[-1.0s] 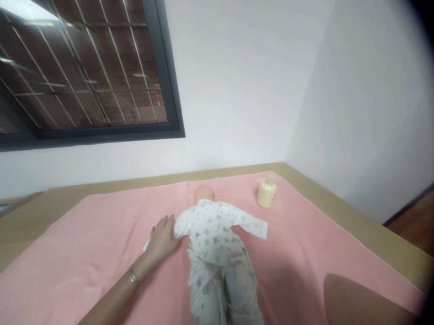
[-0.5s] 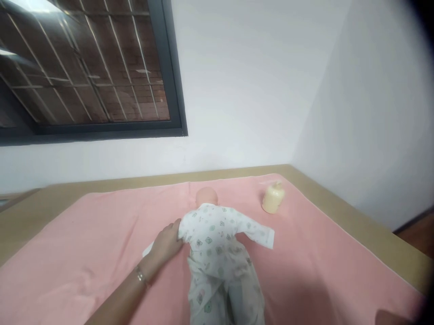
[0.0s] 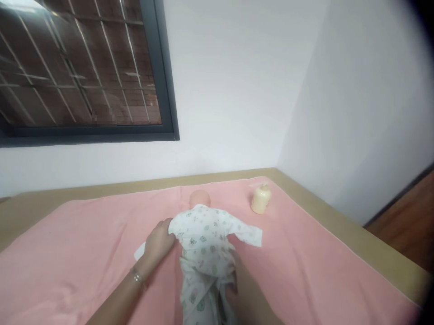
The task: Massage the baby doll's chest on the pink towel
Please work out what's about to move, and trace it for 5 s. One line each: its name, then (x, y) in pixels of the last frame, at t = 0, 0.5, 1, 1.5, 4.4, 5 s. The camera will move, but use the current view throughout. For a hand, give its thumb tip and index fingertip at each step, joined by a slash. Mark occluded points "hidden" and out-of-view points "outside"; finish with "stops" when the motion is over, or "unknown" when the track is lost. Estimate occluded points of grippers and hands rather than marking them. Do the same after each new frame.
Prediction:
baby doll in white patterned onesie: (205, 251) (199, 254) (196, 248) (193, 241) stops
left hand: (172, 231)/(174, 221) (167, 250)/(168, 236) unknown

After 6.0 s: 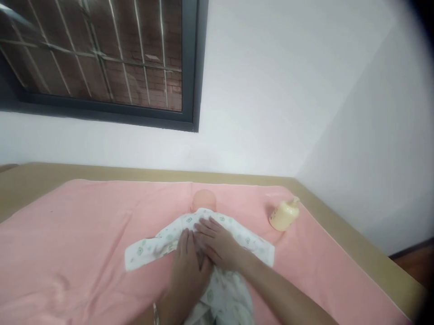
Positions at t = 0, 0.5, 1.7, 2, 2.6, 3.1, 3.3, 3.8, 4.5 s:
baby doll in white patterned onesie: (209, 255) (209, 257) (208, 261) (210, 263) (210, 266) (211, 267) (212, 266) (207, 258) (208, 255)
left hand: (203, 251)/(194, 229) (204, 254)/(196, 232) (203, 253)/(202, 241) (204, 253)/(199, 238) (204, 253)/(198, 237) (199, 253)/(205, 239) (199, 254)/(206, 243) (198, 209)/(194, 215) (200, 210)/(195, 216)
right hand: (204, 245)/(193, 232) (209, 239)/(199, 225) (202, 245)/(192, 232) (201, 231)/(194, 223) (204, 223)/(196, 216) (200, 233)/(190, 230) (199, 230)/(190, 226) (211, 219)/(215, 213) (214, 212)/(215, 217)

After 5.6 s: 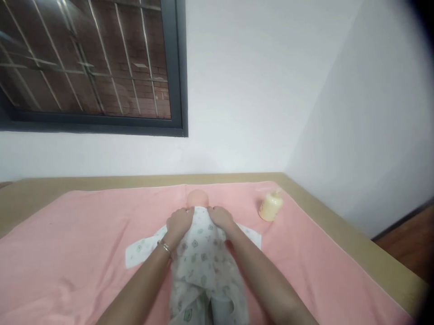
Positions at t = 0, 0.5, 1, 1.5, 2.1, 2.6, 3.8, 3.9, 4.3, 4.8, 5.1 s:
left hand: (193, 208)/(189, 216) (197, 228)/(191, 218) (196, 221)/(192, 215) (198, 224)/(192, 214) (196, 221)/(193, 215) (196, 213)/(188, 217) (194, 214)/(190, 216) (193, 214)/(190, 215) (194, 214)/(189, 217) (193, 229)/(190, 217) (199, 243)/(192, 225)

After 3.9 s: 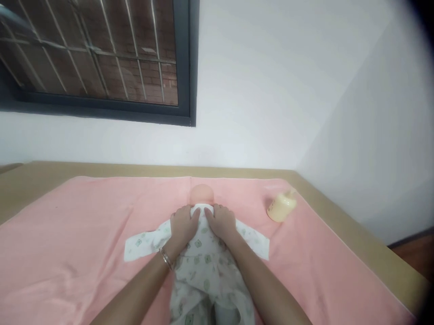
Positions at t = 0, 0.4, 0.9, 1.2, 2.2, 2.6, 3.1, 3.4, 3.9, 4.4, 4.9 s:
left hand: (198, 209)/(194, 209) (199, 209)/(193, 211) (197, 224)/(194, 212) (203, 240)/(196, 220) (202, 222)/(195, 213) (195, 209)/(191, 213) (198, 207)/(194, 211) (201, 213)/(196, 207) (201, 213)/(196, 213) (204, 221)/(196, 210) (200, 208)/(194, 209)
right hand: (207, 208)/(214, 212) (209, 209)/(213, 211) (206, 231)/(211, 213) (215, 205)/(216, 213) (210, 208)/(214, 212) (208, 215)/(212, 210) (207, 218)/(213, 210) (210, 213)/(214, 209) (210, 207)/(213, 210) (211, 201)/(212, 211) (207, 211)/(213, 212)

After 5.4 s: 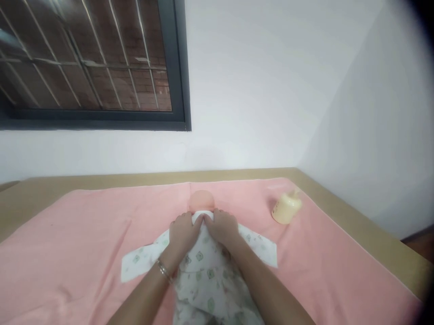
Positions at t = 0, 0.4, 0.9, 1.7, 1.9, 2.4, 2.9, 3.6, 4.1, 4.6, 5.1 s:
baby doll in white patterned onesie: (207, 257) (209, 259) (210, 261) (210, 262) (209, 263) stops
left hand: (201, 215)/(195, 222) (201, 216)/(194, 223) (202, 216)/(194, 223) (200, 217)/(195, 222) (199, 218)/(195, 219) (200, 223)/(198, 221) (205, 228)/(197, 220) (196, 216)/(192, 223) (198, 215)/(194, 224) (197, 216)/(194, 224) (200, 223)/(195, 221)
right hand: (206, 215)/(214, 219) (206, 216)/(214, 220) (207, 216)/(214, 220) (209, 214)/(214, 219) (210, 213)/(214, 220) (208, 237)/(213, 220) (213, 221)/(216, 221) (207, 229)/(213, 219) (208, 231)/(213, 220) (207, 226)/(212, 219) (212, 227)/(215, 221)

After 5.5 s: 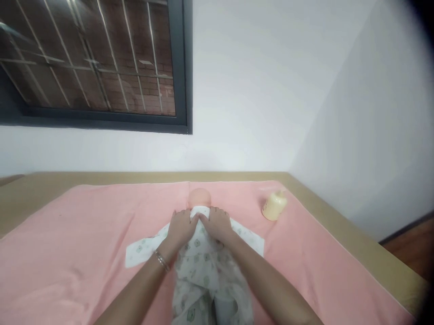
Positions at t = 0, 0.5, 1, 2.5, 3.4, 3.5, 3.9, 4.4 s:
left hand: (198, 213)/(194, 216) (197, 213)/(193, 218) (198, 214)/(193, 217) (205, 277)/(198, 249) (201, 278)/(202, 248) (201, 279)/(202, 249) (202, 281)/(207, 252) (202, 283)/(208, 256)
right hand: (201, 213)/(210, 214) (201, 211)/(211, 214) (203, 211)/(211, 214) (197, 228)/(190, 214) (191, 243)/(181, 234) (186, 237)/(177, 230) (203, 242)/(193, 226) (196, 225)/(188, 219)

